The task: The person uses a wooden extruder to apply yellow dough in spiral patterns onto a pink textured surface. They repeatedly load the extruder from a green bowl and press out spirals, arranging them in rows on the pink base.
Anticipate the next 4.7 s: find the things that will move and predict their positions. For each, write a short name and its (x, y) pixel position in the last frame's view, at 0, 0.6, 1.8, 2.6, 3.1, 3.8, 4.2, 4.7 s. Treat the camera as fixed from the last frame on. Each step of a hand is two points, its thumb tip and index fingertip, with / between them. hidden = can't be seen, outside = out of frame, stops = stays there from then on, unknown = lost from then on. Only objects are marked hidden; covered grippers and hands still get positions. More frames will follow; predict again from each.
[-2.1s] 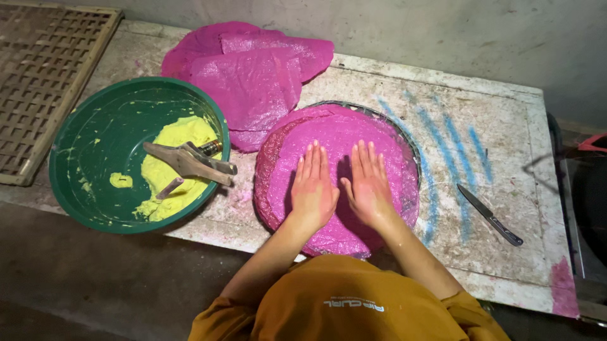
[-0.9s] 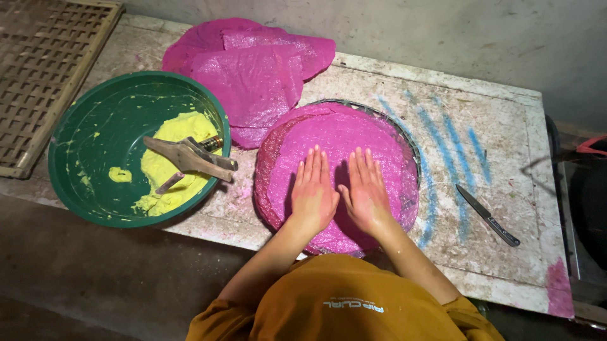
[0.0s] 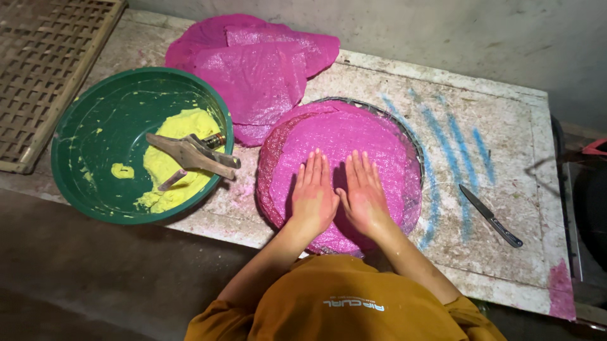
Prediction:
round tray covered with pink mesh: (340, 176) (337, 175) (339, 169) (333, 169) (266, 171) stops
dark wooden extruder handle with copper barrel: (207, 149) (207, 149) (207, 149) (207, 149) (207, 149) (137, 230) (177, 301) (124, 230)
light wooden plunger with white piston: (188, 155) (188, 155) (188, 155) (188, 155) (167, 179) (135, 225) (132, 294) (117, 178)
black-handled knife: (490, 216) (490, 216) (433, 189) hidden hidden hidden hidden hidden
left hand: (337, 192)/(322, 156) (302, 232)/(305, 221) (299, 211)/(303, 203) (247, 230)/(251, 215) (128, 228)/(122, 199) (42, 286)/(72, 246) (89, 267)/(111, 251) outside/(38, 235)
right hand: (338, 189)/(350, 156) (388, 222)/(400, 205) (432, 209)/(441, 205) (393, 202)/(387, 191) (182, 211)/(183, 177) (89, 248)/(83, 207) (62, 282)/(100, 263) (34, 130)/(17, 138)

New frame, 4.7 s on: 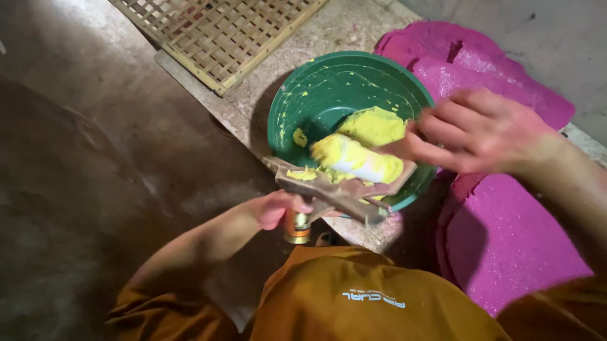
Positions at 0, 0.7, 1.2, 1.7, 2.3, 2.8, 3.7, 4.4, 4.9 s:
dark wooden extruder handle with copper barrel: (313, 194) (267, 154) (268, 157) (333, 168) (383, 165) (402, 153) (400, 147) (329, 139) (309, 170)
light wooden plunger with white piston: (384, 170) (266, 101) (267, 104) (374, 122) (438, 148) (463, 124) (445, 88) (369, 80) (353, 110)
wooden-handled dough spatula: (377, 203) (336, 140) (367, 157) (403, 177) (486, 219) (522, 221) (498, 166) (404, 158) (358, 159)
left hand: (306, 210)/(330, 199) (282, 152)/(274, 142) (286, 153)/(278, 137) (344, 176)/(339, 131) (436, 186)/(442, 160) (475, 175)/(467, 138) (463, 174)/(474, 129) (386, 181)/(387, 156) (362, 209)/(360, 170)
right hand: (431, 125)/(416, 128) (355, 158)/(338, 146) (342, 168)/(331, 159) (443, 182)/(420, 182) outside/(579, 239) outside (559, 226)/(567, 198) (462, 201)/(456, 172) (552, 304)/(539, 275)

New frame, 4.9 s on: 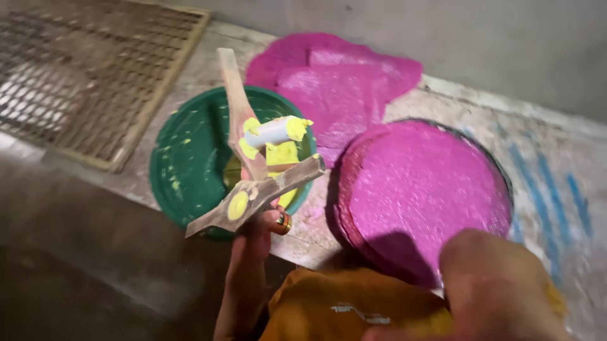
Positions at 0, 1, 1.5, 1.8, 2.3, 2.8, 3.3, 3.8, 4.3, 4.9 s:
dark wooden extruder handle with copper barrel: (243, 202) (328, 232) (471, 241) (485, 248) (479, 259) (489, 201) (456, 215) (443, 209) (445, 199) (444, 199)
light wooden plunger with white piston: (247, 134) (374, 185) (589, 262) outside (538, 266) (536, 189) (482, 200) (465, 199) (476, 188) (476, 191)
left hand: (274, 215)/(261, 182) (343, 256)/(359, 239) (499, 270)/(507, 253) (516, 277)/(516, 262) (498, 278)/(507, 262) (490, 199)/(515, 156) (403, 156)/(415, 154) (385, 149)/(401, 153) (384, 135)/(406, 139) (379, 136)/(404, 140)
right hand: (410, 219)/(396, 201) (510, 236)/(490, 195) outside outside (540, 281)/(535, 267) (591, 231)/(523, 248) (517, 224)/(504, 253) (500, 223)/(492, 241) (510, 213)/(498, 226) (508, 216)/(497, 232)

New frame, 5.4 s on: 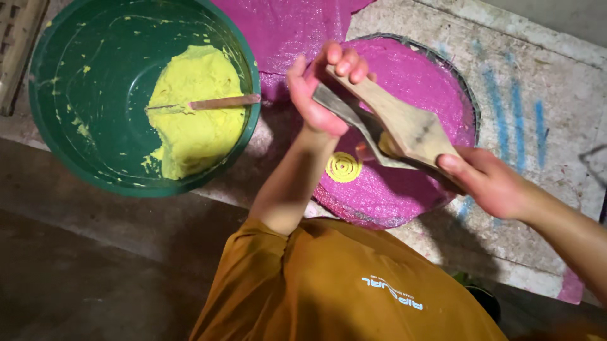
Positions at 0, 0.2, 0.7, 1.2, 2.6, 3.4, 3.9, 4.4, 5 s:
dark wooden extruder handle with copper barrel: (374, 140) (348, 146) (397, 169) (417, 192) (455, 156) (454, 153) (448, 143) (354, 169) (348, 152)
light wooden plunger with white piston: (413, 131) (379, 136) (437, 158) (465, 192) (495, 161) (493, 156) (489, 145) (381, 156) (367, 138)
left hand: (299, 58)/(332, 66) (264, 61)/(298, 70) (328, 82)/(359, 91) (362, 124)/(387, 130) (329, 144)/(338, 139) (322, 150)/(329, 145) (313, 131)/(299, 110) (286, 109)/(326, 81) (283, 83)/(301, 99)
right hand: (441, 157)/(438, 178) (409, 164)/(403, 171) (469, 185)/(467, 210) (512, 222)/(482, 235) (509, 204)/(445, 197) (503, 200)/(448, 191) (501, 185)/(452, 178) (418, 172)/(407, 201) (394, 158)/(394, 160)

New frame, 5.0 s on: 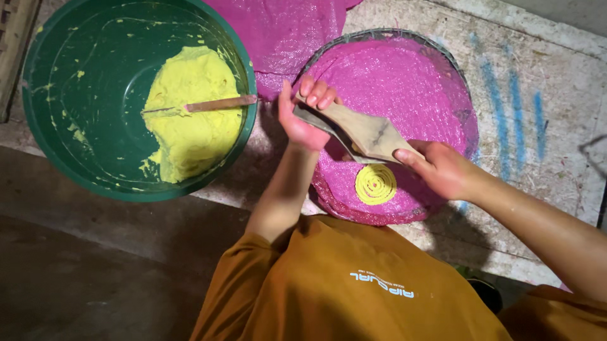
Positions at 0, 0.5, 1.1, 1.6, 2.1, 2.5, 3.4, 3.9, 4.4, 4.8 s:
dark wooden extruder handle with copper barrel: (351, 149) (351, 142) (346, 140) (369, 134) (361, 159) (385, 127) (359, 102) (367, 82) (414, 109) (455, 118)
light wooden plunger with white piston: (370, 134) (372, 127) (368, 124) (389, 119) (382, 146) (409, 112) (386, 97) (398, 82) (447, 106) (487, 122)
left hand: (282, 81)/(301, 96) (276, 65)/(300, 83) (269, 60)/(296, 78) (297, 59)/(320, 75) (289, 86)/(311, 102) (324, 44)/(343, 62) (333, 82)/(348, 82) (322, 133)/(321, 119) (326, 154)/(327, 152) (323, 161)/(334, 149)
right hand: (397, 153)/(398, 155) (402, 145)/(401, 147) (400, 144)/(398, 147) (419, 137)/(423, 153) (415, 161)/(416, 178) (438, 135)/(440, 153) (415, 120)/(420, 132) (421, 111)/(417, 126) (463, 148)/(428, 148) (489, 169)/(450, 159)

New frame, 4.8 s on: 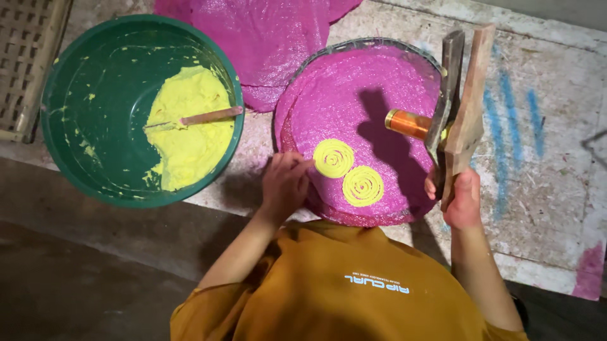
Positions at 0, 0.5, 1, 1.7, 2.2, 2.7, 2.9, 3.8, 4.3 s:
dark wooden extruder handle with copper barrel: (434, 125) (226, 252) (3, 267) (74, 203) (101, 209) outside outside outside outside
light wooden plunger with white piston: (466, 128) (273, 278) (103, 331) (127, 160) (140, 163) outside outside outside outside
left hand: (306, 171)/(315, 158) (274, 254)/(276, 241) (48, 261)/(72, 260) (94, 220)/(106, 220) (119, 229)/(126, 221) outside outside outside outside
right hand: (468, 176)/(434, 166) (308, 262)/(315, 208) (125, 331)/(161, 297) (261, 183)/(259, 170) (259, 174)/(261, 171) (105, 235)/(88, 232) (26, 279)/outside outside (30, 262)/(23, 247)

